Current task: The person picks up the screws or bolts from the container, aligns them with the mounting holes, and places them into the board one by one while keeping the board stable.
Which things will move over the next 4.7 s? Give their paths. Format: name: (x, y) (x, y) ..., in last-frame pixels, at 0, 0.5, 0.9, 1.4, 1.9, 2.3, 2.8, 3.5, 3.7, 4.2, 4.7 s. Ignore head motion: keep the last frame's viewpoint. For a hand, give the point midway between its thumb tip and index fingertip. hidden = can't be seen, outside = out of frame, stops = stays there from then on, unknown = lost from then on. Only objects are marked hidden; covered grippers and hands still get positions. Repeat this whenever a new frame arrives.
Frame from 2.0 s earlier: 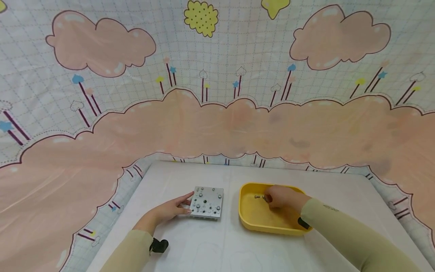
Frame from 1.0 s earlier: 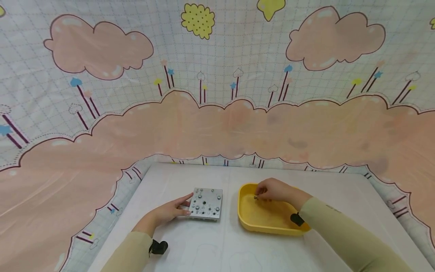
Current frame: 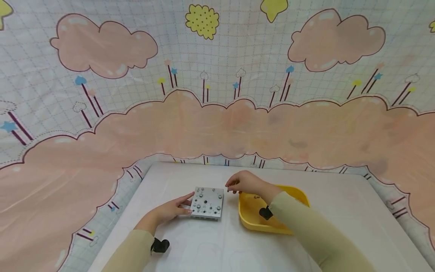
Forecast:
small silver screw: (228, 191) (211, 191) (200, 194) (197, 197) (194, 198) (194, 198) (194, 198) (201, 196) stops
right hand: (222, 189) (205, 189) (196, 193) (193, 197) (190, 199) (190, 200) (190, 200) (198, 192) (206, 189) (233, 191) (254, 195)

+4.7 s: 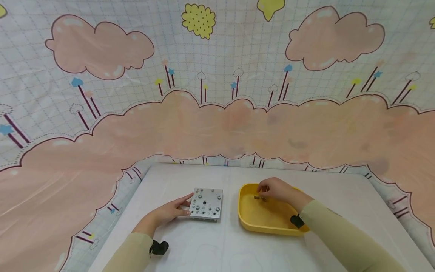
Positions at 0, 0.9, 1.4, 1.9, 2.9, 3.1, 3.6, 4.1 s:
small silver screw: (264, 199) (264, 199) (263, 199) (263, 200) (259, 195) (258, 192) (246, 187) (226, 188)
right hand: (254, 195) (259, 200) (258, 202) (258, 202) (254, 196) (253, 192) (241, 187) (220, 189)

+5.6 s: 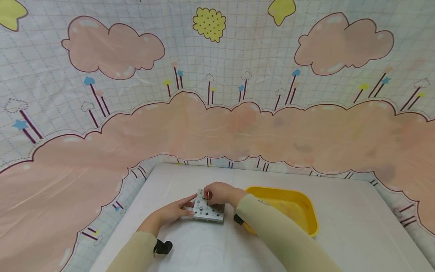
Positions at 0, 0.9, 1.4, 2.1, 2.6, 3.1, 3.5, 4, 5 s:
right hand: (204, 202) (202, 202) (207, 199) (243, 197) (254, 200) (254, 203) (255, 201) (255, 204) (252, 200)

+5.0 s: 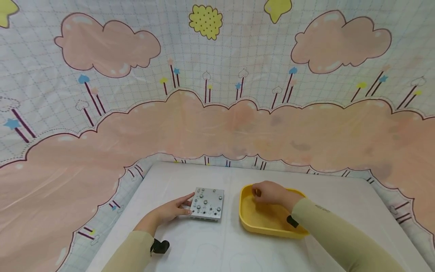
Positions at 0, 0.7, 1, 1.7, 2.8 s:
small silver screw: (255, 196) (242, 190) (230, 191) (210, 205) (210, 208)
right hand: (250, 199) (237, 192) (226, 191) (206, 201) (205, 208)

